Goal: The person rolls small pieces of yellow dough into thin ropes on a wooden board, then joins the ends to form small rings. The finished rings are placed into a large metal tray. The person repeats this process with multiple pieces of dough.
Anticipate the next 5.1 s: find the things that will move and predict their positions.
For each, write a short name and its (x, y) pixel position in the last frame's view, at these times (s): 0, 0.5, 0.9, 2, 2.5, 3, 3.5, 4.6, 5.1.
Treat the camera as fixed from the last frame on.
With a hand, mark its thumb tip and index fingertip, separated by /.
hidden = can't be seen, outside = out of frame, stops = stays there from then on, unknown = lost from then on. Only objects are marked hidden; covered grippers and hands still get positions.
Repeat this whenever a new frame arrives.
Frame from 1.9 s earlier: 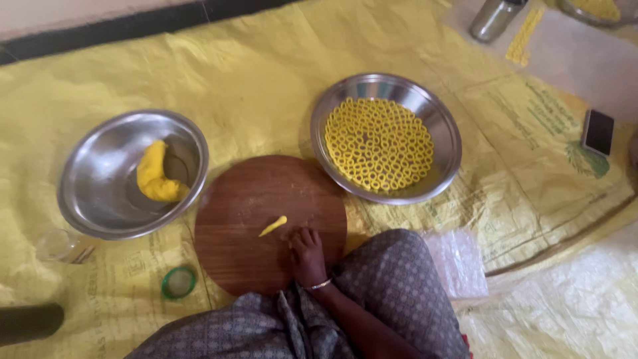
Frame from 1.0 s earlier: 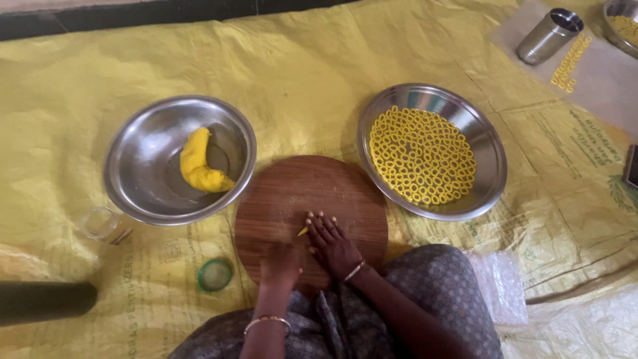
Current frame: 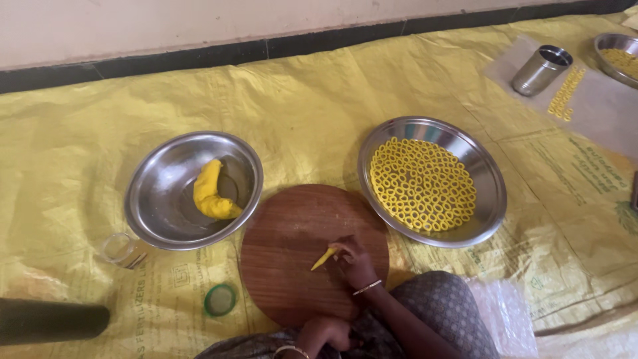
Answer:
small piece of yellow dough: (324, 258) (324, 253) (317, 255) (318, 245) (320, 240) (323, 239) (315, 246) (331, 237) (322, 238)
left hand: (360, 345)/(348, 335) (310, 256)/(307, 262) (311, 258)/(307, 257) (314, 244)/(311, 242) (307, 242)/(310, 241) (313, 241)/(316, 242) (308, 245)/(310, 240) (305, 238)/(311, 233) (315, 242)/(318, 240)
right hand: (336, 258)/(332, 245) (340, 240)/(335, 237) (326, 265)/(322, 250) (324, 247)/(319, 237) (333, 236)/(327, 232) (332, 234)/(326, 228) (320, 243)/(316, 234) (342, 230)/(331, 226) (330, 243)/(324, 231)

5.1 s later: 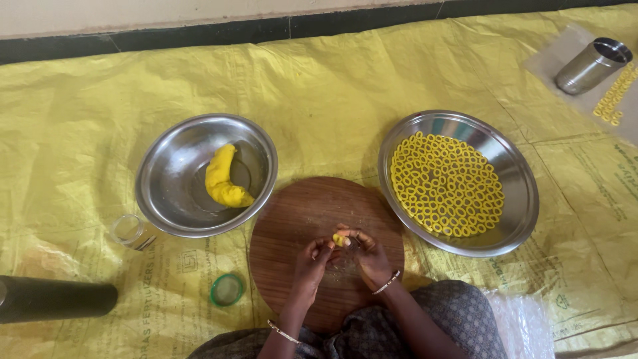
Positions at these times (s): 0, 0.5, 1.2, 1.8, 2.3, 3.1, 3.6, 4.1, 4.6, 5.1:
small piece of yellow dough: (339, 239) (336, 244) (333, 243) (326, 243) (336, 253) (338, 258) (340, 262) hidden hidden hidden
left hand: (331, 244)/(334, 242) (331, 245)/(331, 240) (328, 245)/(328, 237) (322, 244)/(321, 234) (285, 228)/(286, 220) (282, 229)/(288, 220) stops
right hand: (347, 246)/(342, 232) (341, 249)/(335, 234) (343, 246)/(339, 231) (342, 245)/(336, 227) (340, 263)/(335, 242) (307, 251)/(314, 217) (310, 285)/(310, 252) (310, 227)/(320, 199) (311, 251)/(315, 222) (308, 260)/(311, 231)

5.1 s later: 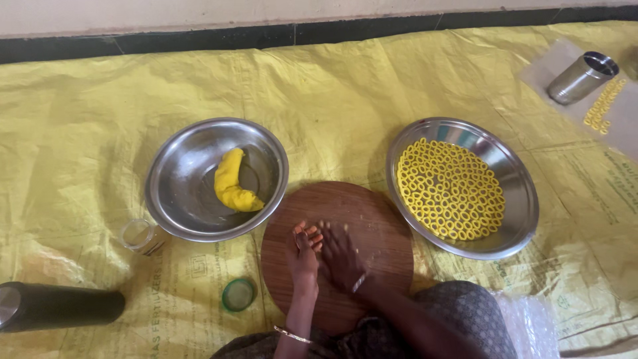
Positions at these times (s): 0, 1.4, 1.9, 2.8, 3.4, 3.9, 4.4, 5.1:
small piece of yellow dough: hidden hidden (337, 257) (339, 244) (342, 248) (345, 255) (349, 251) (351, 263)
right hand: (321, 265)/(323, 235) (316, 215)/(319, 190) (335, 272)/(339, 237) (331, 224)/(332, 198) (337, 230)/(334, 205) (338, 247)/(336, 219) (330, 254)/(329, 224) (333, 280)/(334, 247)

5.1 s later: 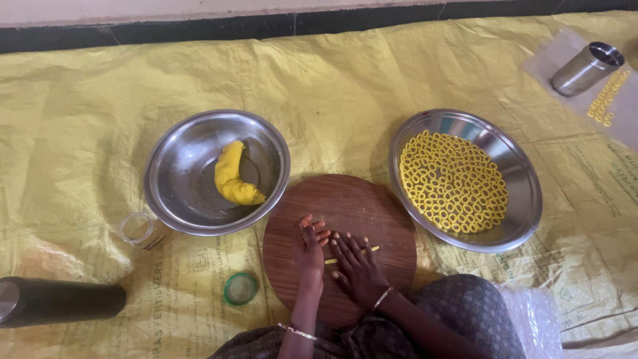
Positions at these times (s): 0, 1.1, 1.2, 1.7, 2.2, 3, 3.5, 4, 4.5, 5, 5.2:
small piece of yellow dough: (352, 255) (348, 254) (348, 253) (343, 236) (345, 249) (345, 252) (342, 246) (342, 253) (341, 248) (340, 242) (344, 254)
left hand: (306, 224)/(311, 216) (297, 223)/(303, 215) (298, 222)/(303, 214) (299, 222)/(304, 214) (298, 221)/(305, 214) (296, 220)/(302, 212) stops
right hand: (333, 272)/(335, 239) (320, 283)/(323, 248) (318, 280)/(319, 247) (310, 240)/(309, 212) (314, 274)/(313, 245) (323, 273)/(321, 242) (314, 279)/(314, 248) (312, 295)/(314, 259) (312, 280)/(313, 247) (311, 266)/(315, 235) (313, 291)/(319, 255)

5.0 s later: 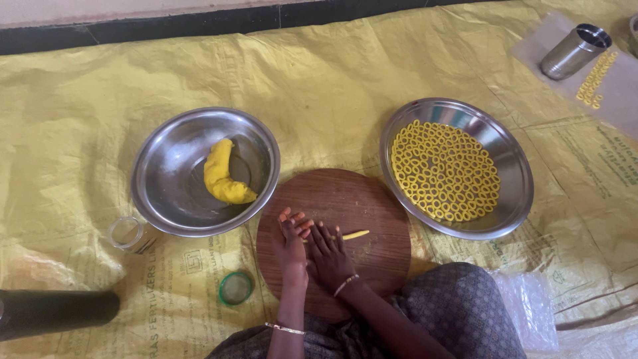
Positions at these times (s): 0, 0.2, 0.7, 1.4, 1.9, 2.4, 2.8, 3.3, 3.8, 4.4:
small piece of yellow dough: (336, 238) (340, 250) (339, 245) (343, 247) (342, 236) (343, 235) (347, 245) (347, 248) (347, 236) (347, 237)
right hand: (307, 263)/(310, 232) (310, 288)/(314, 252) (310, 274)/(317, 240) (316, 279)/(323, 245) (316, 256)/(325, 225) (320, 252)/(330, 220) (326, 275)/(337, 240) (328, 279)/(340, 242) (332, 256)/(341, 224) (334, 268)/(344, 234)

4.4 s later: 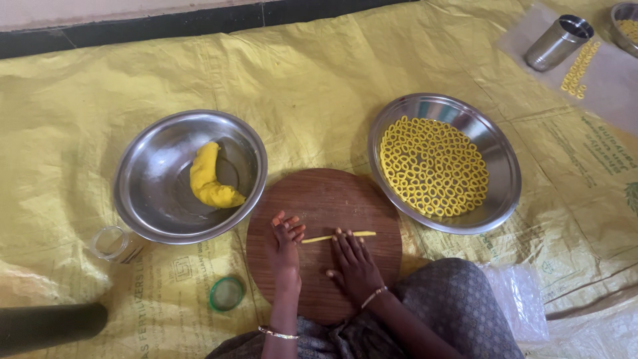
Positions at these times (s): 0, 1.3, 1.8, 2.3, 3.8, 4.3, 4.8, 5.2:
small piece of yellow dough: (339, 236) (342, 234) (341, 223) (342, 220) (348, 227) (349, 227) (354, 220) (355, 220)
left hand: (277, 221)/(283, 213) (278, 221)/(284, 213) (279, 223)/(284, 213) (276, 223)/(283, 214) (277, 222)/(284, 214) (277, 222)/(284, 213) (277, 222)/(283, 214) (313, 225)/(307, 216)
right hand: (326, 268)/(335, 234) (336, 261)/(343, 230) (338, 241)/(344, 213) (334, 241)/(346, 212) (347, 254)/(361, 222) (351, 251)/(365, 220) (365, 230)/(372, 205) (384, 226)/(379, 208)

